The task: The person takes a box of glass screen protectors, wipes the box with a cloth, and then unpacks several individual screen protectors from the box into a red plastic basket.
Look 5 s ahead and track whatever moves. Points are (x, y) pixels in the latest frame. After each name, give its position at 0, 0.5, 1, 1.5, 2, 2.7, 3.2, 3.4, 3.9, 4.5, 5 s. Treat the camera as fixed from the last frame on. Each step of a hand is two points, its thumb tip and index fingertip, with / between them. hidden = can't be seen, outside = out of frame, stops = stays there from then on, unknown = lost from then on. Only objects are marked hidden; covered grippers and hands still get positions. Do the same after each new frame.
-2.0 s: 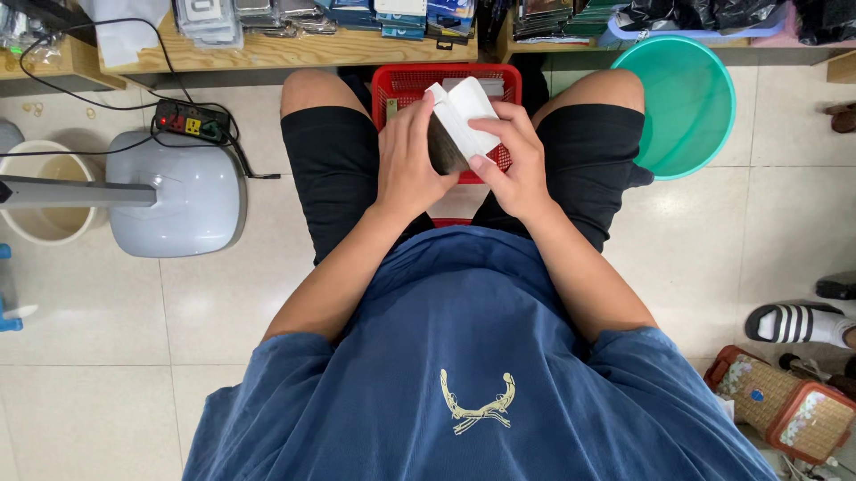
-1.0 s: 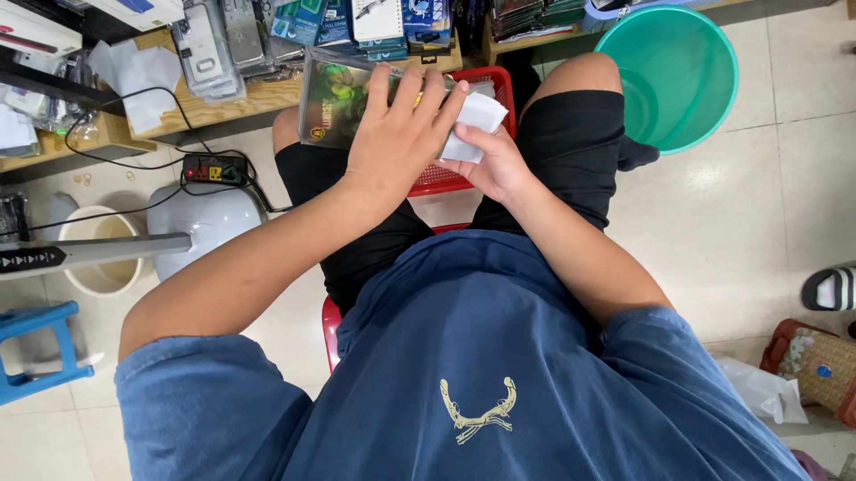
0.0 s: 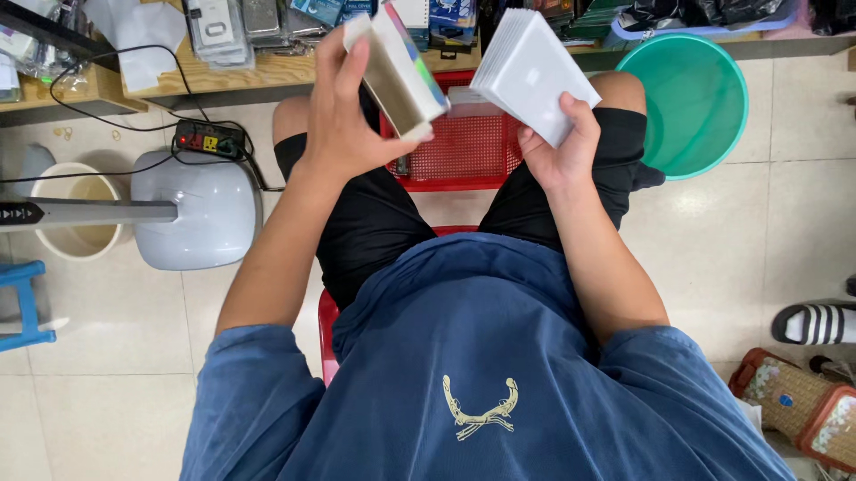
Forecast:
holographic screen protector box: (396, 73) (407, 99) (440, 89) (458, 134) (459, 143) stops
stack of white sleeves: (535, 77) (555, 71) (555, 66) (540, 79) (529, 81) (483, 116) (453, 91) (452, 93) (455, 91) (450, 85) (450, 83)
left hand: (435, 129)/(362, 49) (339, 38)/(458, 39) (454, 56)/(392, 17) (441, 121)/(438, 115) (436, 98)/(445, 76) (480, 128)/(502, 112) (437, 109)/(436, 87) (453, 116)/(442, 86) (451, 105)/(443, 82) (429, 80)/(427, 78) (424, 77)/(423, 71)
right hand: (560, 97)/(553, 78) (582, 94)/(570, 72) (584, 90)/(563, 68) (572, 96)/(558, 78) (561, 94)/(547, 77) (489, 91)/(503, 66) (474, 98)/(482, 96) (469, 95)/(474, 94) (471, 87)/(473, 87) (483, 83)/(482, 83) (484, 82)/(483, 82)

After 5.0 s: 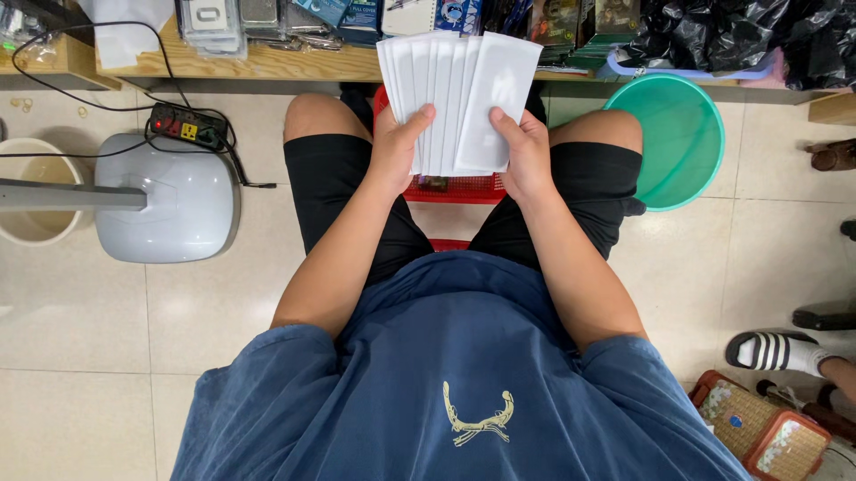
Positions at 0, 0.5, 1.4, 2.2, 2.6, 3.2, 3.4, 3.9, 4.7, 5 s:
stack of white sleeves: (457, 104) (455, 109) (404, 123) (435, 78) (427, 101) (419, 101) (415, 110) (419, 133) stops
single white sleeve: hidden hidden hidden hidden hidden hidden hidden (420, 162) outside outside
left hand: (435, 97)/(433, 90) (420, 99)/(432, 95) (393, 88)/(394, 59) (358, 82)/(356, 59) (398, 84)/(406, 77) (413, 93)/(425, 94) (417, 98)/(427, 100) (423, 100)/(433, 102) (443, 13)/outside outside
right hand: (491, 107)/(489, 106) (489, 106)/(485, 104) (453, 130)/(428, 143) (444, 94)/(470, 94) (430, 145)/(435, 148) (420, 153)/(426, 158) (415, 159)/(422, 165) (427, 173)/(429, 176) outside outside

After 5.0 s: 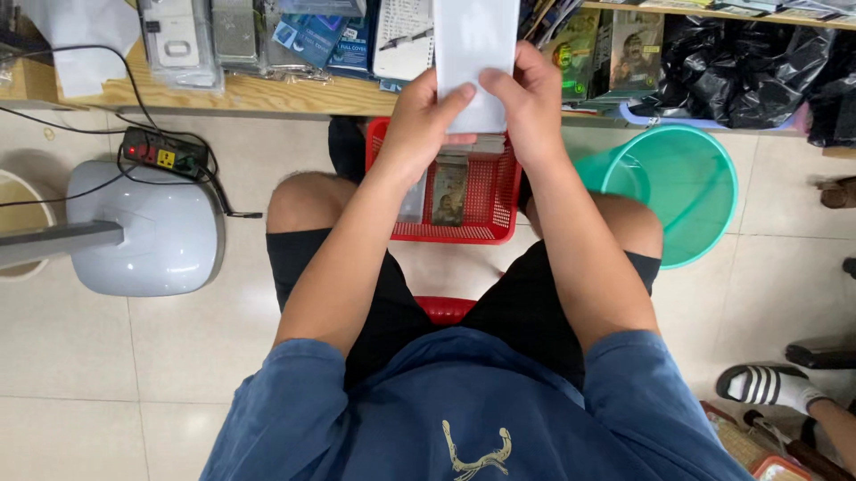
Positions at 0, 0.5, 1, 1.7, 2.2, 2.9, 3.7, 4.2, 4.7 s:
single white sleeve: (475, 56) (467, 83) (463, 95) (490, 118) (499, 148) (503, 180) (456, 217) (422, 132) (401, 109)
black glass screen protector: hidden hidden hidden (514, 40) (534, 54) (587, 70) (486, 130) (462, 129) (438, 101)
left hand: (471, 87)/(474, 69) (472, 111)/(473, 101) (469, 125)/(468, 106) (483, 162)/(489, 141) (471, 111)/(536, 123) (494, 126)/(558, 178) (452, 103)/(523, 125) (429, 87)/(498, 95) (400, 66)/(460, 61)
right hand: (486, 75)/(490, 72) (474, 48)/(494, 7) (464, 70)/(487, 17) (532, 34)/(532, 52) (554, 24)/(574, 40) (636, 13)/(550, 26) (533, 37)/(484, 46) (553, 58)/(492, 26) (468, 132)/(435, 60)

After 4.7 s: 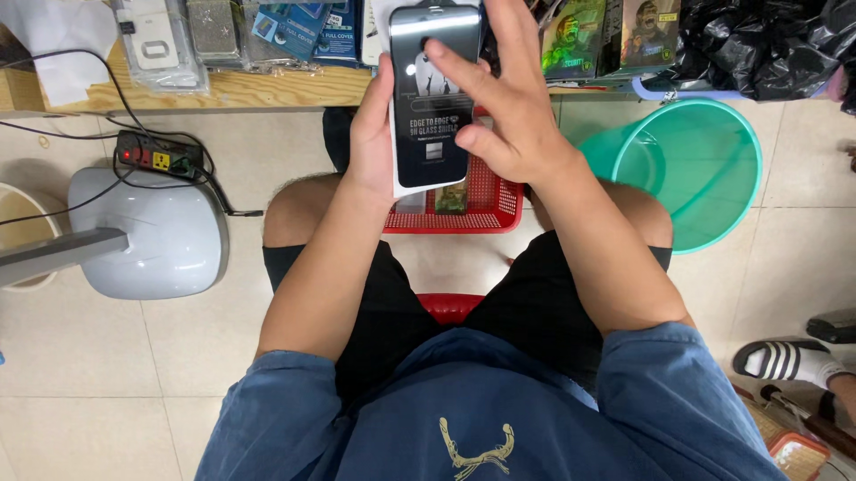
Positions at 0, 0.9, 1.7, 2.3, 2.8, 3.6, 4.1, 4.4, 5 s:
single white sleeve: (392, 107) (371, 117) (411, 110) (369, 113) (348, 122) (366, 125) (345, 122) (348, 157) (361, 172)
black glass screen protector: (433, 96) (409, 82) (439, 107) (401, 82) (381, 73) (400, 84) (376, 75) (355, 70) (389, 86)
left hand: (388, 59)/(457, 50) (359, 48)/(428, 42) (415, 72)/(461, 44) (353, 41)/(418, 30) (316, 30)/(410, 21) (351, 41)/(417, 28) (310, 30)/(405, 20) (288, 24)/(369, 22) (332, 27)/(422, 25)
right hand: (467, 135)/(427, 51) (451, 134)/(429, 42) (459, 114)/(455, 12) (397, 201)/(366, 125) (407, 222)/(364, 162) (403, 194)/(376, 114) (395, 227)/(350, 167) (408, 215)/(366, 151) (471, 144)/(456, 41)

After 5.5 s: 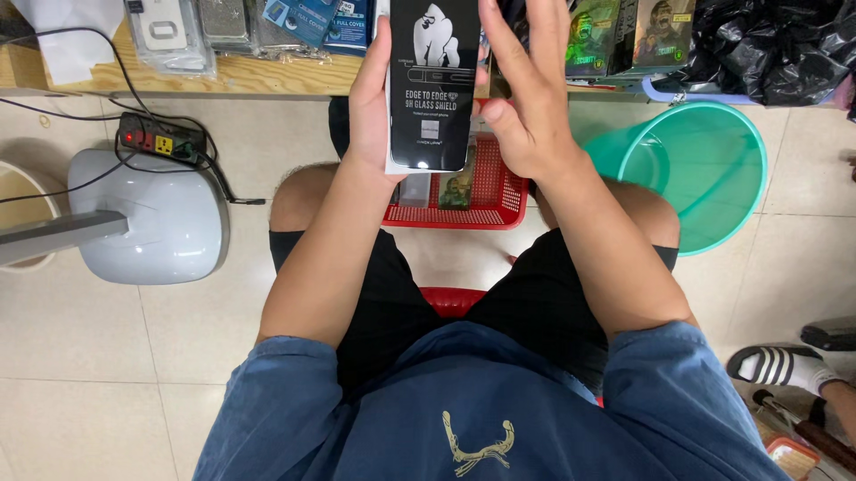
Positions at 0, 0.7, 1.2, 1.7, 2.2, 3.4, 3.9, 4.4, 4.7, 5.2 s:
single white sleeve: (389, 120) (379, 157) (361, 119) (372, 96) (419, 77) (486, 76) (412, 54) (424, 63) stops
black glass screen protector: (432, 83) (407, 68) (347, 38) (390, 50) (435, 70) (518, 58) (567, 72) (561, 88) (558, 84) (559, 78)
left hand: (386, 23)/(470, 27) (356, 13)/(438, 4) (308, 5)/outside (315, 5)/outside (412, 41)/outside (508, 125)/(504, 34) (412, 44)/(420, 4) (417, 49)/(433, 11) (417, 49)/(437, 15) (415, 47)/(444, 25)
right hand: (496, 110)/(483, 4) (471, 133)/(444, 40) (431, 178)/(405, 90) (425, 192)/(385, 123) (471, 154)/(426, 78) (525, 66)/outside outside/(542, 4) (647, 14)/(565, 2) (641, 13)/(557, 8) (646, 9)/(514, 34)

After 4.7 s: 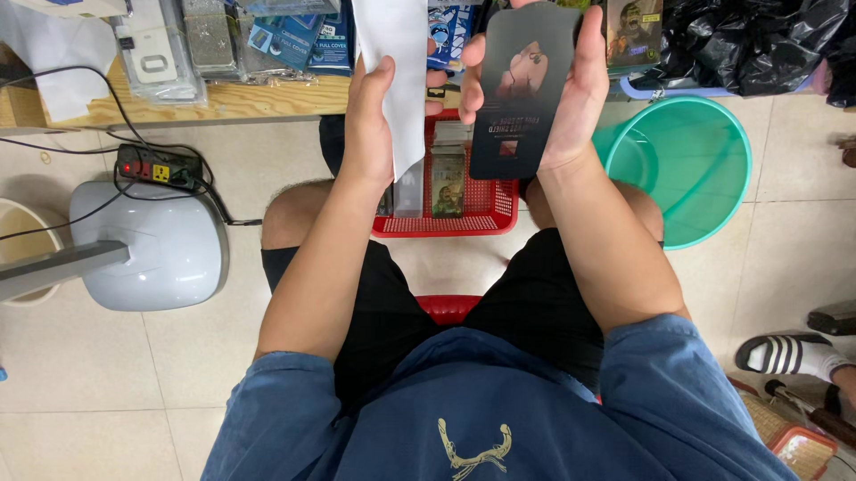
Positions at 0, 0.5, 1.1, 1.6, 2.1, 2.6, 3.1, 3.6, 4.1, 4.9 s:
single white sleeve: (399, 80) (403, 81) (406, 84) (407, 87) (409, 88) (411, 88) stops
black glass screen protector: (523, 91) (522, 85) (521, 94) (520, 97) (520, 96) (519, 96) (516, 95) (514, 95) (512, 96) (498, 100)
left hand: (388, 66)/(407, 33) (387, 65)/(415, 42) (389, 65)/(421, 45) (390, 65)/(424, 45) (391, 65)/(422, 44) (394, 64)/(423, 44) (394, 65)/(423, 43) (396, 67)/(425, 48) (398, 67)/(429, 50) (406, 61)/(440, 42)
right hand: (594, 19)/(514, 20) (596, 16)/(476, 47) (592, 20)/(511, 16) (590, 23)/(504, 7) (590, 22)/(506, 5) (589, 23)/(507, 7) (584, 24)/(501, 4) (581, 23)/(495, 6) (576, 22)/(494, 4) (556, 26)/(475, 7)

